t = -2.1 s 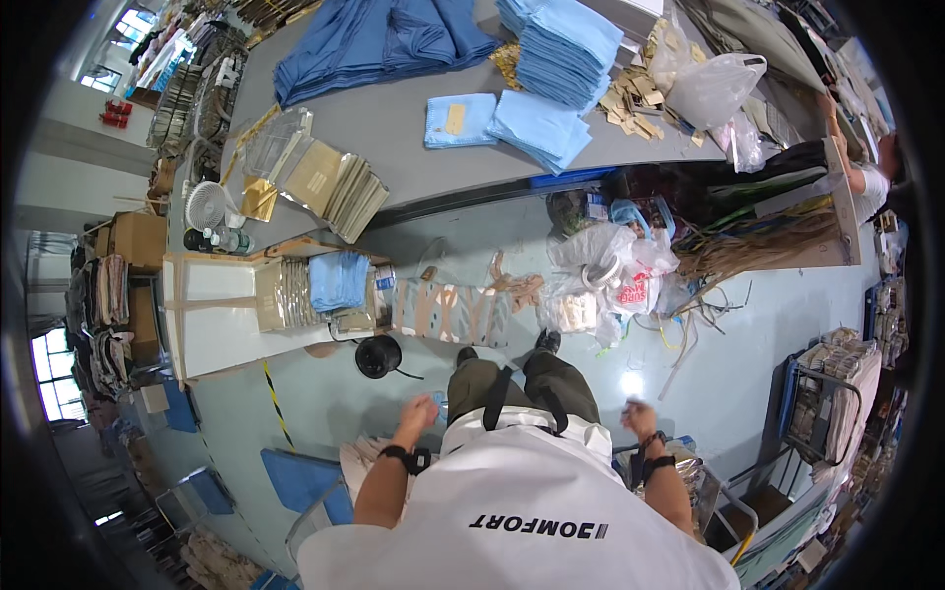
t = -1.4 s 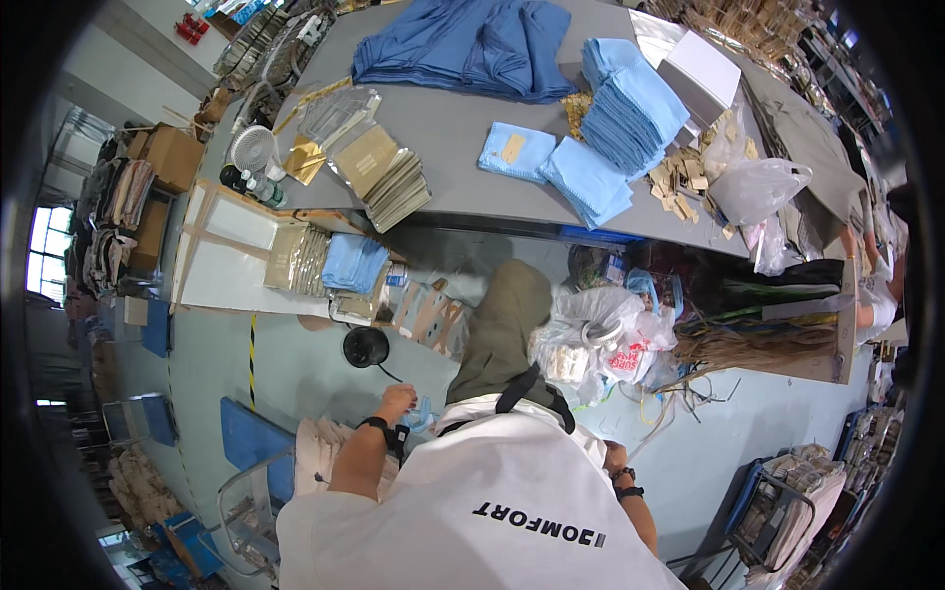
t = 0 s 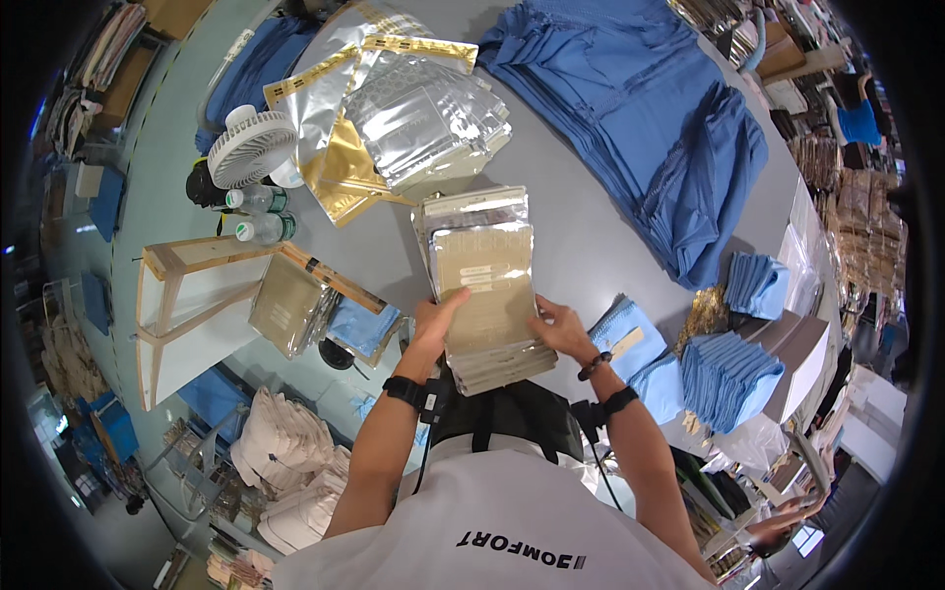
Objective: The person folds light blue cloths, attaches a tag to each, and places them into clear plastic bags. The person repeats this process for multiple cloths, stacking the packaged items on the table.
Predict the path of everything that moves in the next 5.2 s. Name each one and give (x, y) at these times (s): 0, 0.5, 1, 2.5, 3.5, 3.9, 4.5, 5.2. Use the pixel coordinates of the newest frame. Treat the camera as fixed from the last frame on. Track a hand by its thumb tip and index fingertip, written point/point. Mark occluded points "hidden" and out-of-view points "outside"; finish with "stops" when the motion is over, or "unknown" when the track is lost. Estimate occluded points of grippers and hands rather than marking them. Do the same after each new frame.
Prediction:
stack of tan packaging bags: (486, 292) (485, 311) (490, 315) (358, 68) (399, 96) (428, 88) (441, 103) (382, 103)
stack of clear plastic bags: (431, 124) (419, 126) (426, 135) (504, 77) (525, 230) stops
left hand: (466, 291)/(454, 293) (464, 317)/(447, 311) (473, 324)/(453, 320) (395, 125)/(372, 104) (376, 110)/(356, 107) (406, 94)/(394, 97) (413, 113)/(394, 99) (349, 143)/(332, 131)
right hand: (530, 320)/(532, 293) (452, 112)/(488, 70) (462, 134)/(490, 116) (583, 104)/(589, 80) (445, 114)/(456, 94) (477, 120)/(479, 96) (470, 107)/(479, 106) (566, 183)/(587, 158)

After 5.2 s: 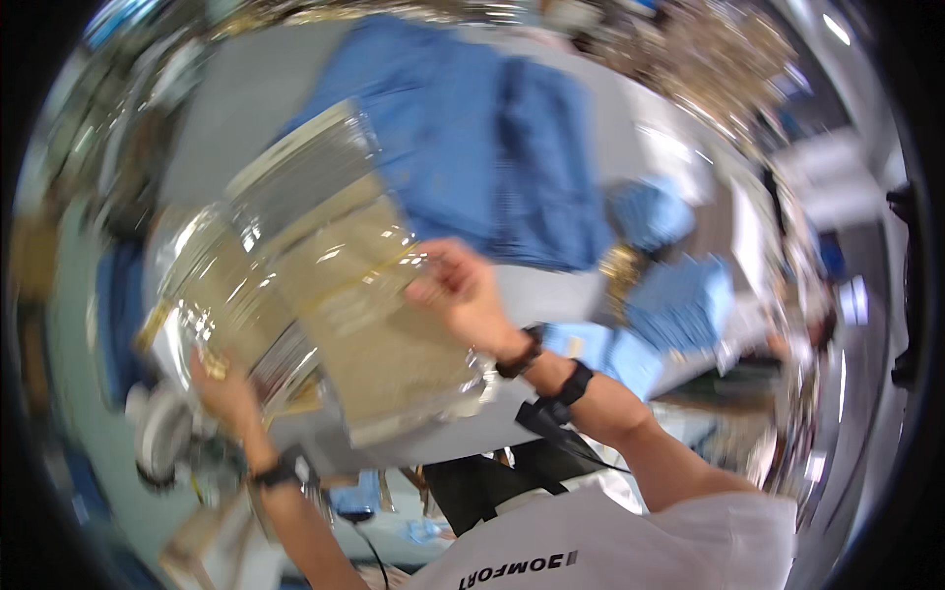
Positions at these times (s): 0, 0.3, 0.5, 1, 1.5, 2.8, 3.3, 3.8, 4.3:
banded bundle of tan bags: (362, 288) (627, 288) (750, 299) (756, 311) (712, 307) (732, 314) stops
tall stack of light blue cloths: (682, 302) (682, 302) (682, 302) (682, 302) (682, 302) (679, 301) (665, 299) (665, 298) (708, 302)
left hand: (227, 356)/(209, 351) (317, 379)/(298, 357) (375, 360)/(362, 330) (454, 365)/(442, 336) (431, 440)/(417, 420) (628, 284)/(606, 273) (586, 269)/(571, 272) (608, 276)/(591, 275) (664, 292)/(630, 274)
right hand: (410, 294)/(414, 256) (671, 338)/(681, 299) (760, 337)/(769, 321) (764, 324)/(767, 321) (734, 311)/(740, 309) (681, 328)/(644, 321) (650, 327)/(644, 323) (637, 349)/(653, 326) (644, 358)/(645, 344)

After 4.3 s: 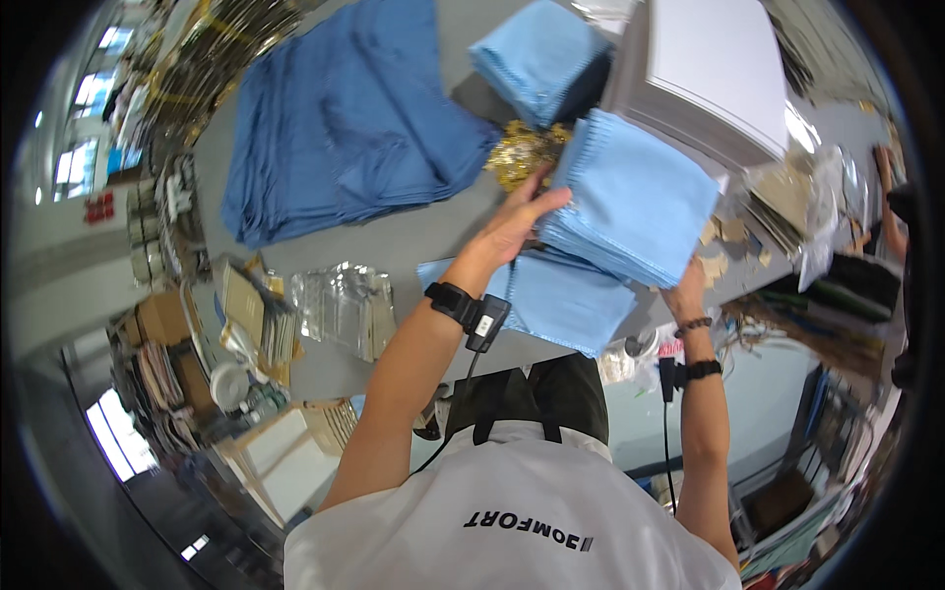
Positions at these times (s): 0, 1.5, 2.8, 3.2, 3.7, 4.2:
tall stack of light blue cloths: (632, 199) (286, 181) stops
pile of large dark blue cloths: (354, 125) (320, 129) (315, 124) (239, 158) (182, 135) (288, 133)
left hand: (566, 192)/(551, 170) (264, 198)/(242, 193) (264, 201)/(274, 210) (188, 202)/(194, 196) (96, 188)/(105, 185) (276, 216)/(262, 202)
right hand: (661, 273)/(662, 251) (490, 104)/(507, 83) (467, 149)/(474, 152) (371, 90)/(406, 70) unknown

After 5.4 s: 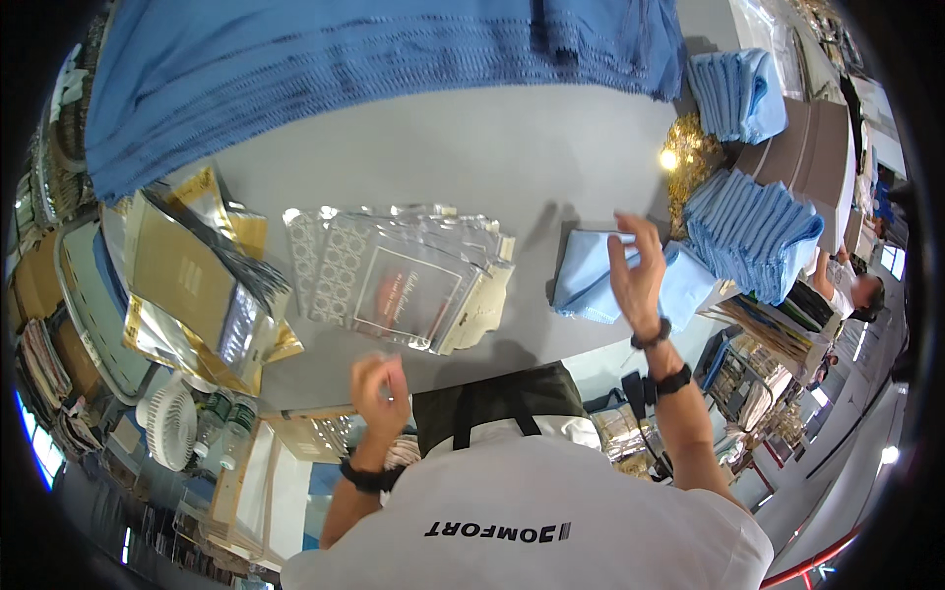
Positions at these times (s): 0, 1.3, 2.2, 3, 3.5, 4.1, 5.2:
stack of clear plastic bags: (402, 277) (402, 277) (412, 221) (225, 269) (221, 302) (217, 281) (217, 281)
folded light blue cloth with tag: (594, 274) (589, 229) (589, 203) (580, 214) (584, 211) (578, 224) (527, 257)
left hand: (395, 369)/(393, 359) (395, 353)/(391, 347) (360, 239)/(317, 229) (177, 305)/(134, 294) (292, 280)/(239, 272) (377, 306)/(378, 294) (215, 338)/(194, 326)
right hand: (616, 240)/(617, 218) (593, 282)/(598, 263) (584, 219)/(585, 204) (558, 237)/(561, 217) (562, 236)/(565, 215) (558, 247)/(566, 228) (495, 278)/(487, 244)

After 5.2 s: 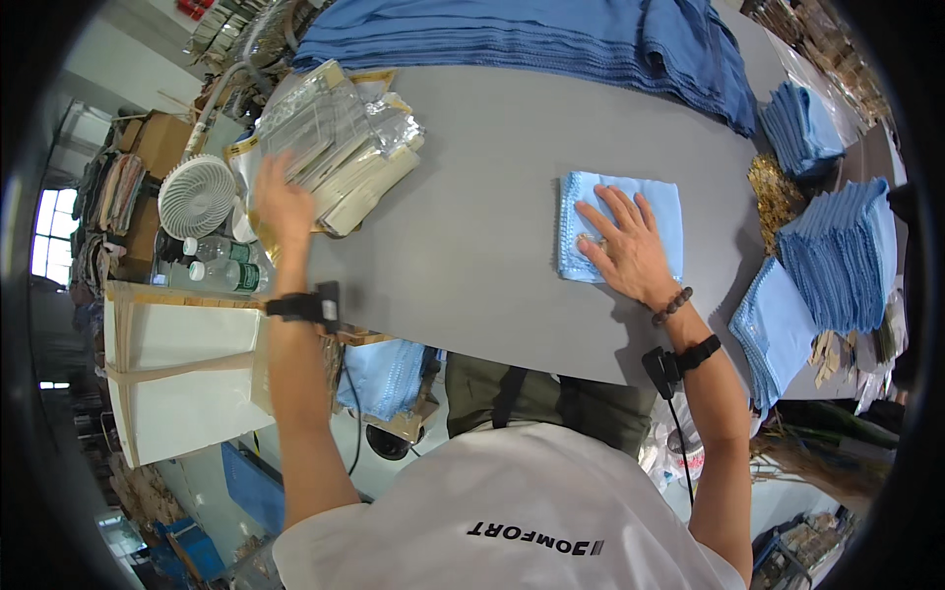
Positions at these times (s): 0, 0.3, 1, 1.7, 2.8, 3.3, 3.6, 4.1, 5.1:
folded light blue cloth with tag: (620, 229) (643, 238) (647, 236) (647, 236) (614, 272) stops
single clear plastic bag: hidden (287, 126) (473, 208) stops
small gold label: hidden hidden hidden hidden hidden (615, 259) (580, 305) (568, 325) (551, 367)
left hand: (295, 184)/(292, 156) (271, 180)/(268, 172) (496, 285)/(494, 277) (515, 265)/(517, 240) (525, 320)/(556, 300) (586, 291)/(595, 279) (577, 315)/(584, 313) (560, 329)/(570, 325) (549, 366)/(542, 380)
right hand: (583, 242)/(584, 207) (605, 234)/(618, 204) (511, 269)/(520, 274) (683, 226)/(684, 216) (740, 185)/(747, 190) (638, 265)/(645, 252) (584, 318)/(591, 309) (582, 335)/(577, 321) (566, 381)/(560, 365)

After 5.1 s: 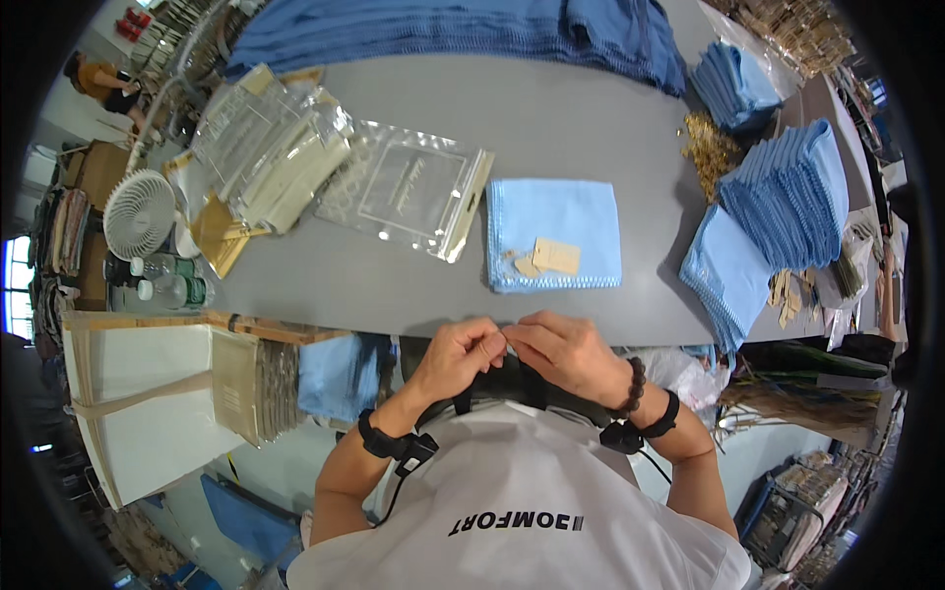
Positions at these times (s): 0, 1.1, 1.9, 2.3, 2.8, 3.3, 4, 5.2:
folded light blue cloth with tag: (554, 235) (553, 231) (551, 234) (568, 264) (550, 249) (498, 276) (515, 245) (495, 239)
single clear plastic bag: (405, 189) (405, 189) (400, 180) (424, 172) (425, 204) (409, 241) (462, 205) (458, 202)
small gold label: (503, 338) (507, 266) hidden hidden hidden hidden hidden hidden
left hand: (502, 337)/(497, 353) (498, 276)/(498, 270) (441, 236)/(436, 223) (461, 225)/(457, 224) (487, 250)/(480, 242) (485, 216)/(476, 211) (449, 250)/(443, 242) (441, 270)/(444, 243)
right hand: (521, 349)/(512, 332) (521, 278)/(514, 267) (514, 264)/(510, 217) (523, 260)/(536, 237) (500, 236)/(508, 214) (455, 308)/(440, 273) (451, 239)/(471, 184) (527, 307)/(514, 286)

